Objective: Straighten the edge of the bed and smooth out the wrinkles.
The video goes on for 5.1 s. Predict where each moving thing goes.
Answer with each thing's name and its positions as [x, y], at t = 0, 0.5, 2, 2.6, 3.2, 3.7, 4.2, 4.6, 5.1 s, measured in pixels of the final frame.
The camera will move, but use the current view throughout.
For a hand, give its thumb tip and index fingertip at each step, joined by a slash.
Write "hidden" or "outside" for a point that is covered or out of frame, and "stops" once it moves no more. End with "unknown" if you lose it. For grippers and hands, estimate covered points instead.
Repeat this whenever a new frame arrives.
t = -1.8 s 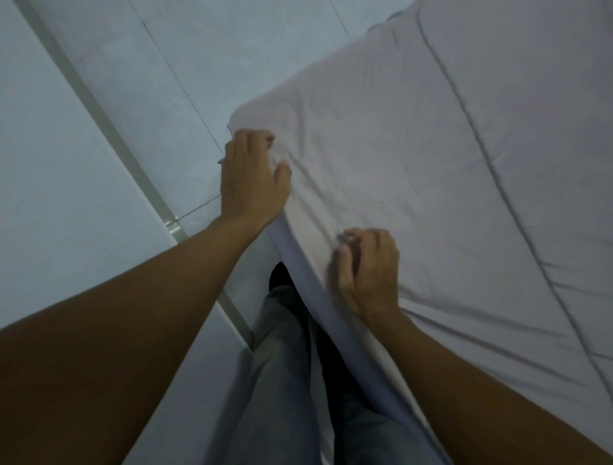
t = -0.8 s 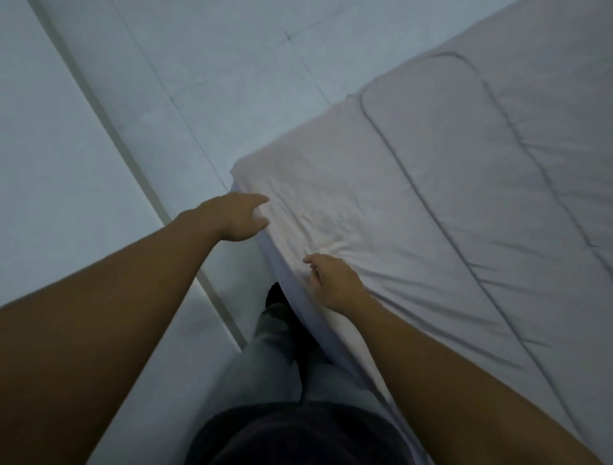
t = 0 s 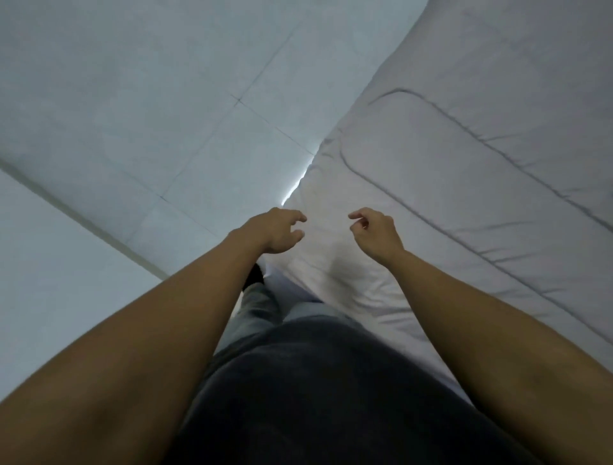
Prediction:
beige quilted comforter: [488, 182] [488, 182] [488, 182] [488, 182] [488, 182] [488, 182] outside outside outside
left hand: [303, 230]/[304, 217] [291, 140]/[297, 133] outside outside outside outside outside outside outside
right hand: [360, 224]/[350, 219] [343, 172]/[336, 167] outside outside outside outside outside outside outside

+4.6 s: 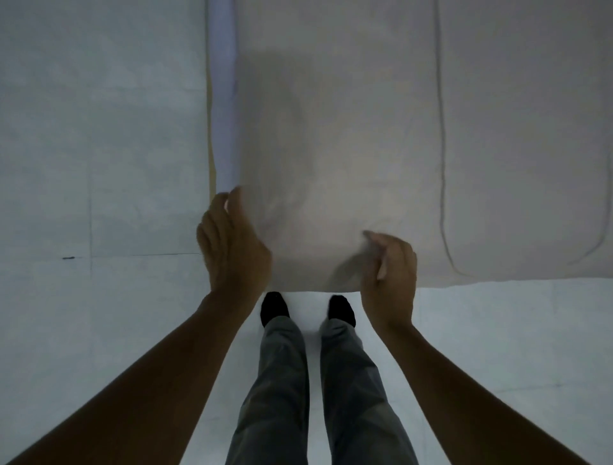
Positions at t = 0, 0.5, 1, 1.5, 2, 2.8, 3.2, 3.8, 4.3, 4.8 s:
beige quilted comforter: [421, 134] [414, 146] [425, 131] [482, 73] [505, 41] stops
left hand: [252, 236]/[234, 192] [295, 223]/[287, 188] [255, 230]/[251, 241] [227, 276]/[230, 255] [117, 230]/[144, 222] outside outside outside outside outside
right hand: [378, 258]/[372, 237] [368, 248]/[386, 220] [397, 240]/[395, 236] [417, 278]/[408, 276] [289, 280]/[280, 272] outside outside outside outside outside

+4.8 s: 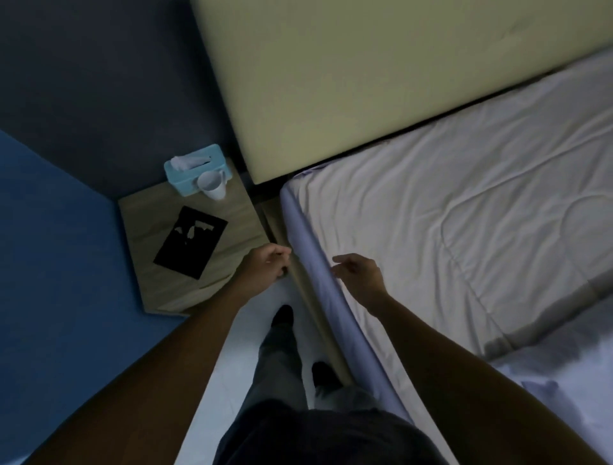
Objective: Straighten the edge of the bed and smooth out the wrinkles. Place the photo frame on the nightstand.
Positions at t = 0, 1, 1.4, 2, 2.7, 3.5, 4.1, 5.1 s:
beige quilted comforter: [479, 249] [421, 236] [414, 231] [421, 237] outside stops
lavender pillow: [573, 379] [573, 379] [573, 379] [573, 379] [573, 379] [573, 379] [573, 379] outside
left hand: [285, 258]/[292, 253] [301, 188]/[289, 191] [283, 184]/[273, 187] [326, 168]/[327, 165] [324, 201]/[328, 188] [363, 283]/[356, 286] [550, 448]/[547, 417] [592, 381]/[570, 334]
right hand: [343, 273]/[333, 267] [337, 258]/[335, 247] [322, 253]/[321, 245] [345, 247]/[348, 248] [337, 265]/[360, 251] [410, 322]/[424, 309] outside outside

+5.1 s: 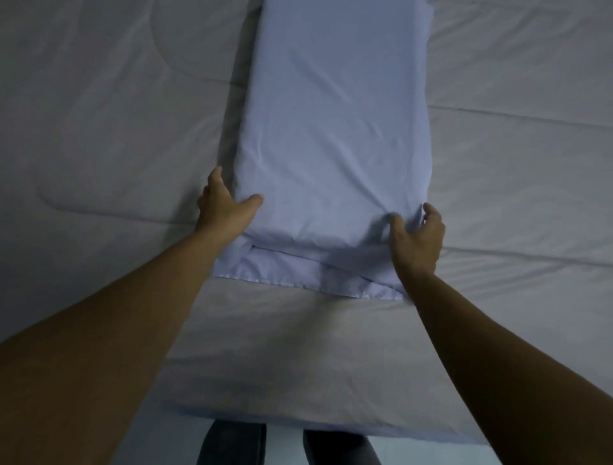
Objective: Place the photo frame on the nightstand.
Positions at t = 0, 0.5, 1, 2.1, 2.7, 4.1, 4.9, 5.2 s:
lavender pillow: [333, 134] [329, 147] [320, 231] [321, 218] [321, 218] [321, 218] [313, 264] [235, 314]
left hand: [260, 195]/[216, 169] [258, 197]/[239, 186] [244, 328]/[219, 290] [260, 246]/[249, 209] [289, 154]/[274, 117] [270, 231]/[256, 196] [246, 235]/[248, 245] [111, 298]/[117, 271]
right hand: [394, 213]/[424, 207] [402, 218]/[399, 230] [398, 338]/[396, 343] [362, 265]/[384, 238] [370, 180]/[392, 159] [389, 263]/[416, 242] [384, 252]/[379, 244] [323, 302]/[328, 278]

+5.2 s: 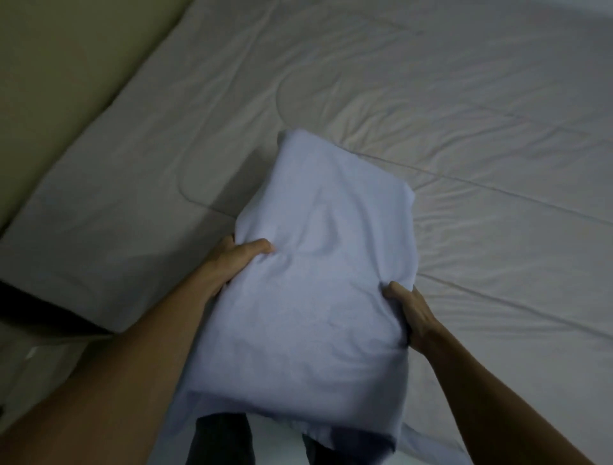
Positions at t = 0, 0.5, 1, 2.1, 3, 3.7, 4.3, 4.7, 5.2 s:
lavender pillow: [316, 288] [135, 214] [60, 163] [47, 152] [6, 216] stops
left hand: [273, 246]/[253, 240] outside outside outside outside outside outside outside outside
right hand: [382, 290]/[382, 280] [156, 260]/[178, 256] [65, 207]/[57, 204] outside outside outside outside outside outside

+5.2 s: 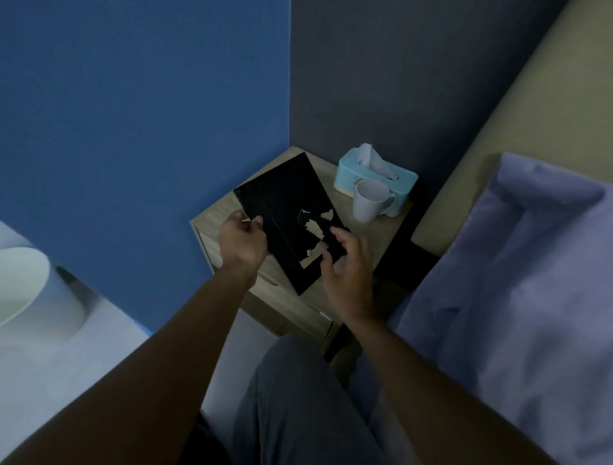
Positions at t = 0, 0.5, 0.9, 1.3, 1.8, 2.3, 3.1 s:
black photo frame: [290, 221] [288, 218] [282, 198] [276, 201] [289, 193] [297, 186] [308, 180]
left hand: [256, 218]/[263, 216] [247, 211]/[253, 205] [243, 191]/[250, 184] [247, 198]/[250, 197] [266, 194]/[264, 192] [242, 167]/[258, 176] [264, 183]/[262, 170]
right hand: [324, 254]/[331, 229] [319, 245]/[312, 223] [309, 232]/[302, 211] [296, 248]/[294, 216] [294, 245]/[303, 208] [314, 231]/[311, 200] [321, 206]/[323, 187]

